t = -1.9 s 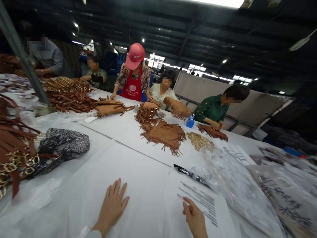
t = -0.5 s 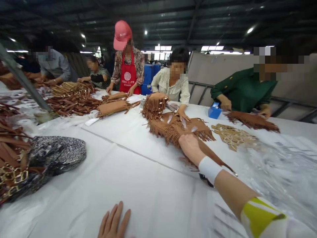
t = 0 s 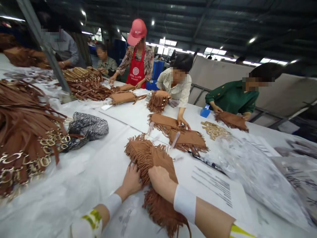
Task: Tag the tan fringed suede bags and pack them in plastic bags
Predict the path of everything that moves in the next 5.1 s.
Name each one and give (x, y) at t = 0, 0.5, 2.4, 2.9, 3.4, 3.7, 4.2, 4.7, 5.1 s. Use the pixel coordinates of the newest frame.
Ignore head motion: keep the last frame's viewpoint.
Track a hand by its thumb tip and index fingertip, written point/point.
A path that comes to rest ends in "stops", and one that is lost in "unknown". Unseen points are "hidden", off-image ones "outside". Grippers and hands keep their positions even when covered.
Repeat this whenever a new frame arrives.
tan fringed suede bag: (164, 182) (157, 233) outside outside outside outside outside outside outside
tan fringed suede bag: (142, 153) (138, 185) stops
left hand: (143, 179)/(142, 170) outside/(128, 236) unknown
right hand: (152, 175)/(151, 176) (144, 232)/(141, 227) unknown

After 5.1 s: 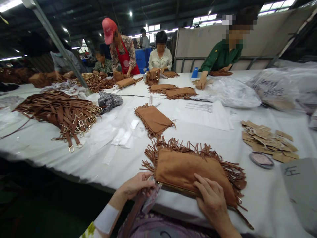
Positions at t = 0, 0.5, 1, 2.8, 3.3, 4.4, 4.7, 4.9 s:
tan fringed suede bag: (194, 174) (194, 172) (194, 173) (187, 169) (187, 175) (199, 170) stops
brown paper hang tag: hidden hidden hidden (278, 147) hidden (183, 178) stops
left hand: (156, 183)/(157, 180) (154, 164)/(153, 173) (153, 156)/(155, 171) unknown
right hand: (201, 190)/(194, 184) (201, 189)/(194, 184) (202, 190)/(195, 183) (272, 144)/(269, 147) (229, 141)/(225, 141) (149, 165)/(151, 170) (151, 163)/(152, 167) (149, 162)/(151, 167)

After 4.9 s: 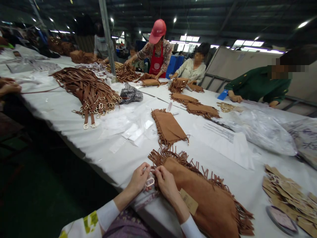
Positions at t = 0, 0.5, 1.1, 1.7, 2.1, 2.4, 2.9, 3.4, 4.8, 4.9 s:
tan fringed suede bag: (203, 197) (201, 199) (200, 199) (200, 199) (201, 199) (201, 197) (189, 177) (196, 187) (198, 199) (197, 201)
brown paper hang tag: (189, 201) (193, 204) (190, 203) (190, 203) (186, 200) (181, 195) hidden hidden (133, 157) (131, 167)
left hand: (152, 166)/(151, 170) (153, 180)/(152, 180) (155, 176)/(152, 179) (157, 183)/(151, 187) (153, 167)/(151, 172) (158, 160)/(158, 165) (161, 168)/(157, 174) (156, 171)/(157, 170) (137, 151)/(133, 147) (132, 157)/(127, 149)
right hand: (156, 170)/(156, 175) (160, 176)/(161, 182) (156, 182)/(154, 185) (155, 183)/(153, 185) (159, 178)/(156, 176) (157, 174)/(156, 178) unknown

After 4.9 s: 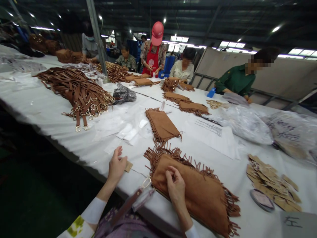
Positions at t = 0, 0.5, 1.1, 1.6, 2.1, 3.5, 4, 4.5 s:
tan fringed suede bag: (191, 192) (185, 189) (190, 188) (176, 201) (168, 211) hidden (179, 204) (192, 195)
brown paper hang tag: (127, 166) (124, 168) (124, 168) (133, 170) hidden hidden hidden hidden
left hand: (128, 156)/(123, 149) (147, 187)/(144, 191) (164, 183)/(161, 183) (150, 191)/(146, 191) (141, 195)/(146, 193) unknown
right hand: (168, 171)/(168, 168) (220, 223)/(220, 217) (231, 229)/(222, 233) (214, 227)/(201, 215) (201, 224)/(198, 211) unknown

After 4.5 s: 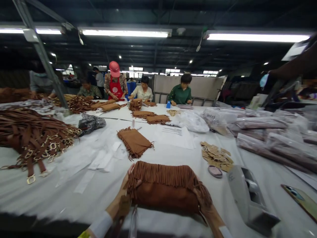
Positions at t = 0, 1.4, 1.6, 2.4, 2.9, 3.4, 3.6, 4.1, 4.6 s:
left hand: (142, 184)/(141, 170) (162, 193)/(164, 180) (165, 194)/(164, 180) (164, 195)/(168, 182) (111, 235)/(130, 223) (148, 215)/(149, 216) (153, 215)/(154, 212) (158, 206)/(162, 206) (160, 209)/(166, 204)
right hand: (191, 188)/(189, 177) (173, 193)/(166, 188) (183, 187)/(175, 181) (170, 184)/(169, 176) (138, 236)/(135, 215) (161, 208)/(155, 209) (181, 201)/(177, 196) (187, 193)/(189, 184) (189, 195)/(189, 186)

